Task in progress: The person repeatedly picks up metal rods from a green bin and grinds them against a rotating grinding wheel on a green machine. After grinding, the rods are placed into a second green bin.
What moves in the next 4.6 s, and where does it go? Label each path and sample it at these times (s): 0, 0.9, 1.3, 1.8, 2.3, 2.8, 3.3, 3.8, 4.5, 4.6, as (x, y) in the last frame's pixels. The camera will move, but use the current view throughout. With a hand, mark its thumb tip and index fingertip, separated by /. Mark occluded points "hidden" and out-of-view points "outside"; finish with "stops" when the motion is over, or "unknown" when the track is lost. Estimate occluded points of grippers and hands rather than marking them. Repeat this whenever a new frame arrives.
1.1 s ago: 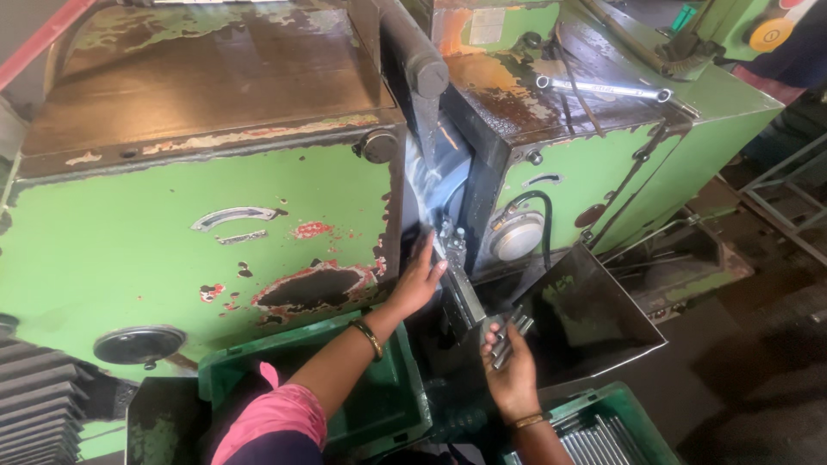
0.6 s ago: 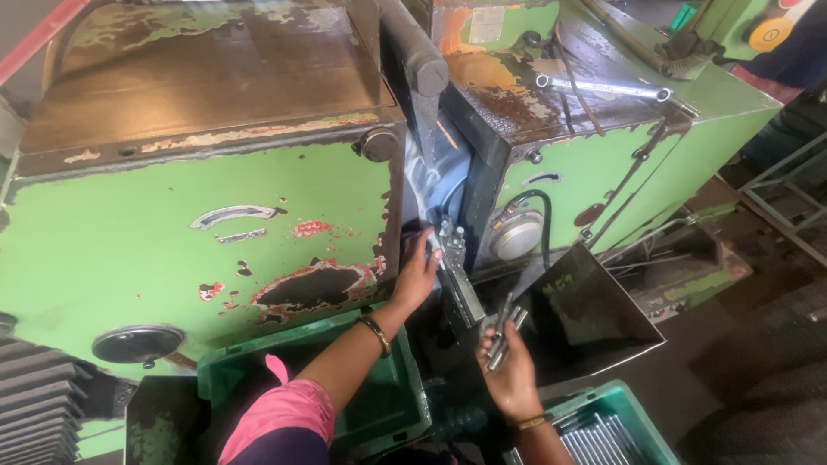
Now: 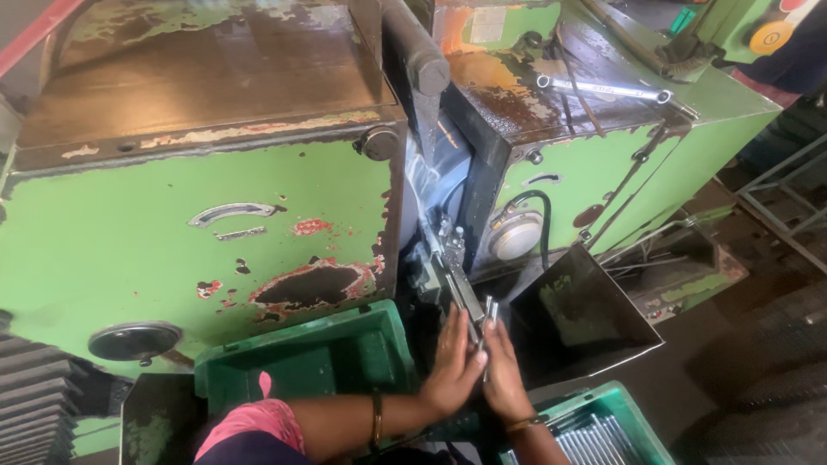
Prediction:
bunch of metal rods: (490, 323) (509, 329) (508, 334) (506, 335) (499, 326) (487, 330) (499, 329) (507, 329) (513, 324) (513, 324)
short steel rod: (457, 297) (445, 266) (442, 255) (437, 246) (434, 240) hidden hidden hidden hidden hidden
short steel rod: hidden hidden hidden hidden hidden (459, 298) (446, 271) (441, 256) (436, 246) (434, 244)
left hand: (482, 355)/(461, 309) (451, 280)/(433, 245) (447, 271)/(432, 238) (443, 260)/(431, 231) (438, 249)/(431, 230) (481, 351)/(459, 307) (454, 288)/(433, 251) (449, 275)/(430, 240) (441, 259)/(430, 231) (441, 258)/(429, 231)
right hand: (493, 325)/(480, 313) (507, 325)/(507, 312) (516, 327)/(502, 320) (515, 326)/(503, 327) (503, 326)/(489, 320) (498, 324)/(483, 311) (501, 329)/(502, 310) (507, 328)/(511, 312) (515, 327)/(510, 312) (519, 326)/(508, 316)

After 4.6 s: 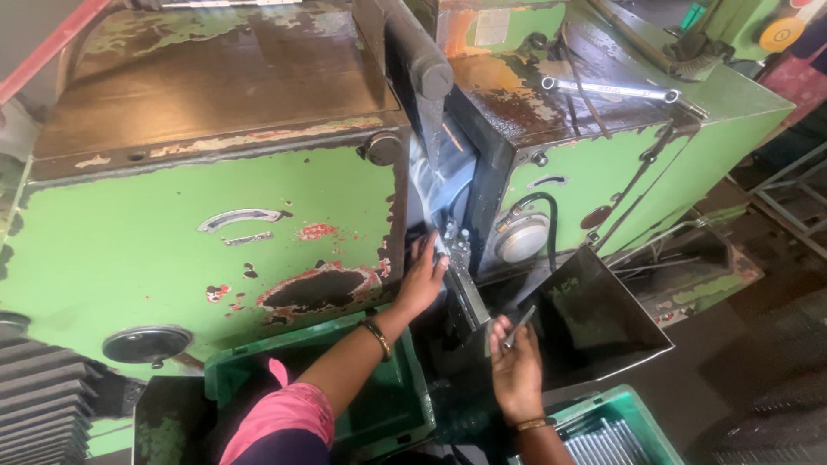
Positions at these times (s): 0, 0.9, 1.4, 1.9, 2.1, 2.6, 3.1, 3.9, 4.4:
bunch of metal rods: (519, 325) (485, 337) (464, 295) (458, 283) (455, 276) (452, 264) (441, 258) (440, 253) hidden
left hand: (446, 260)/(434, 232) (494, 368)/(475, 322) (473, 316)/(454, 274) (463, 297)/(446, 262) (464, 290)/(449, 257) (455, 272)/(445, 248) (445, 261)/(440, 248) (448, 268)/(439, 251) (450, 289)/(435, 259)
right hand: (525, 328)/(515, 317) (498, 330)/(494, 307) (519, 335)/(505, 324) (492, 315)/(490, 321) (489, 310)/(487, 316) (519, 337)/(507, 330) (519, 336)/(507, 322) (519, 331)/(507, 318) (511, 331)/(500, 317)

